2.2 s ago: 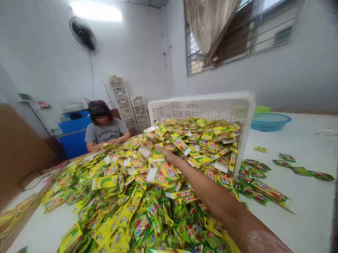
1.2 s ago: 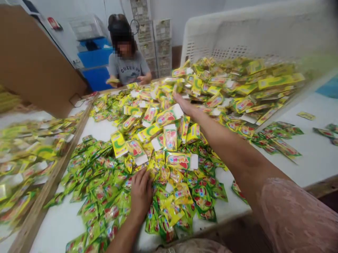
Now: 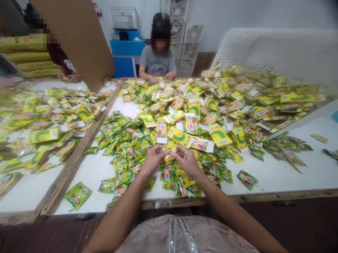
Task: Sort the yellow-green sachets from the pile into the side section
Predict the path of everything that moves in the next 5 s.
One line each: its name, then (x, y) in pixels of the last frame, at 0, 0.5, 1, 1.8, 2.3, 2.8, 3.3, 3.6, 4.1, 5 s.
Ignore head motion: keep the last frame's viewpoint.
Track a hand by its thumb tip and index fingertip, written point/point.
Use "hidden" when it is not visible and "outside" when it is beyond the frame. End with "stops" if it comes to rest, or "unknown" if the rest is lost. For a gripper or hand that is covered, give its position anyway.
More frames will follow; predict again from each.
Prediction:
yellow-green carton: (180, 137) (180, 137) (180, 137) (188, 137) (182, 147) (178, 145) (180, 163) (178, 163) (178, 162) (171, 164)
small yellow sachet: (170, 155) (183, 159) (177, 159) (202, 153) (206, 158) (190, 160) (189, 156) (190, 156) (183, 156) hidden
left hand: (170, 150)/(166, 151) (170, 155)/(170, 156) (178, 161)/(173, 158) (184, 141)/(176, 139) (174, 148)/(165, 130) (171, 153)/(161, 143) (174, 162)/(171, 159) (170, 161)/(167, 160) (170, 161)/(166, 160) (168, 163)/(167, 157)
right hand: (171, 153)/(172, 153) (186, 157)/(187, 157) (180, 159)/(181, 158) (203, 154)/(204, 157) (208, 159)/(213, 165) (192, 163)/(192, 160) (194, 154)/(197, 153) (194, 156)/(198, 156) (184, 156)/(195, 158) (179, 154)/(180, 155)

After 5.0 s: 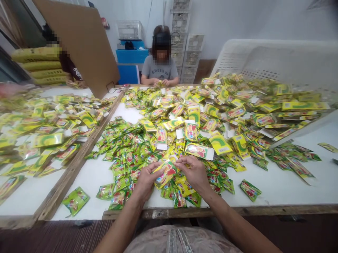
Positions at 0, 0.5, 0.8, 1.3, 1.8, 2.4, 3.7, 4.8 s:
yellow-green carton: (198, 151) (198, 151) (200, 149) (184, 153) (142, 176) (143, 180) (152, 182) hidden
yellow-green carton: (191, 131) (191, 131) (191, 131) (191, 131) (191, 131) (191, 131) (191, 131) (191, 146)
small yellow sachet: hidden hidden hidden hidden (165, 162) (153, 165) hidden hidden
right hand: (177, 162)/(178, 163) (166, 169)/(167, 162) (188, 155)/(191, 152) (186, 158)/(190, 152) (167, 163)/(167, 159) (153, 166)/(158, 165) (163, 172)/(164, 171) (184, 153)/(187, 148)

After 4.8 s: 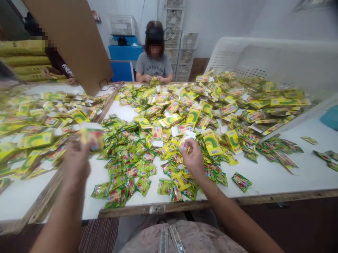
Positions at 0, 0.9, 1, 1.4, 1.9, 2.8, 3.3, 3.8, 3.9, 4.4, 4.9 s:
yellow-green carton: (186, 143) (180, 147) (180, 147) (180, 147) (180, 147) (180, 147) (180, 147) (177, 155) (177, 157) (167, 169) (164, 176)
small yellow sachet: hidden (169, 165) (166, 169) (161, 170) (170, 165) (166, 167) (192, 163) (201, 147) (196, 141) (173, 151) (174, 161)
right hand: (179, 149)/(182, 144) (169, 160)/(172, 161) (166, 162)/(170, 163) (163, 171)/(166, 171) (171, 163)/(173, 160) (170, 167)/(169, 164) (191, 162)/(191, 159) (201, 148)/(203, 146) (197, 144)/(198, 141) (178, 152)/(172, 146) (174, 165)/(173, 155)

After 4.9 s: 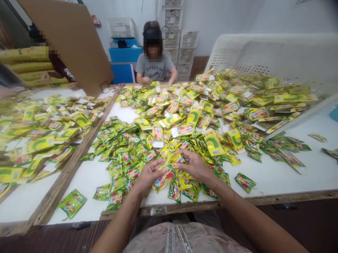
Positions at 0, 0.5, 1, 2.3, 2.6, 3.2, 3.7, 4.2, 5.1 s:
small yellow-green sachet: hidden hidden hidden (181, 182) (177, 178) (171, 173) (169, 168) (173, 170) (169, 165)
right hand: (174, 165)/(172, 155) (176, 162)/(174, 163) (173, 162)/(175, 159) (186, 185)/(177, 176) (178, 169)/(174, 168) (173, 176)/(174, 177) (172, 167)/(170, 169) (178, 176)/(169, 170) (169, 164)/(168, 165)

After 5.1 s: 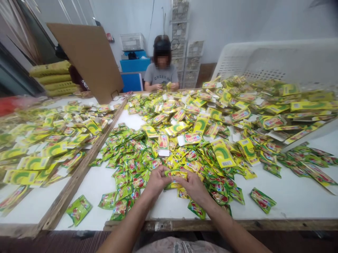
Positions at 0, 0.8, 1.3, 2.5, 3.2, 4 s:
yellow-green carton: (163, 144) (164, 146) (168, 145) (169, 176) (169, 177) (166, 177)
small yellow-green sachet: (175, 176) (187, 171) (192, 169) (183, 163) hidden hidden
left hand: (176, 177)/(170, 173) (160, 151)/(170, 136) (166, 153)/(166, 145) (169, 172)/(169, 171) stops
right hand: (175, 175)/(175, 175) (185, 170)/(185, 168) (191, 166)/(191, 165) (182, 159)/(183, 159) (181, 168)/(177, 168) (173, 178)/(174, 160)

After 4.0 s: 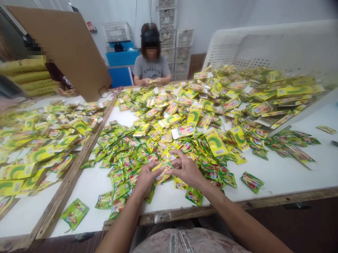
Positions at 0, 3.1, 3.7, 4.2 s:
yellow-green carton: (216, 143) (168, 179) (156, 187) (150, 188)
small yellow sachet: hidden (185, 162) (166, 166) (157, 170)
left hand: (165, 168)/(165, 165) (175, 176)/(171, 164) (160, 177)/(158, 167) (154, 177)/(154, 168)
right hand: (169, 171)/(170, 154) (188, 159)/(186, 154) (171, 166)/(175, 164) (160, 169)/(163, 168)

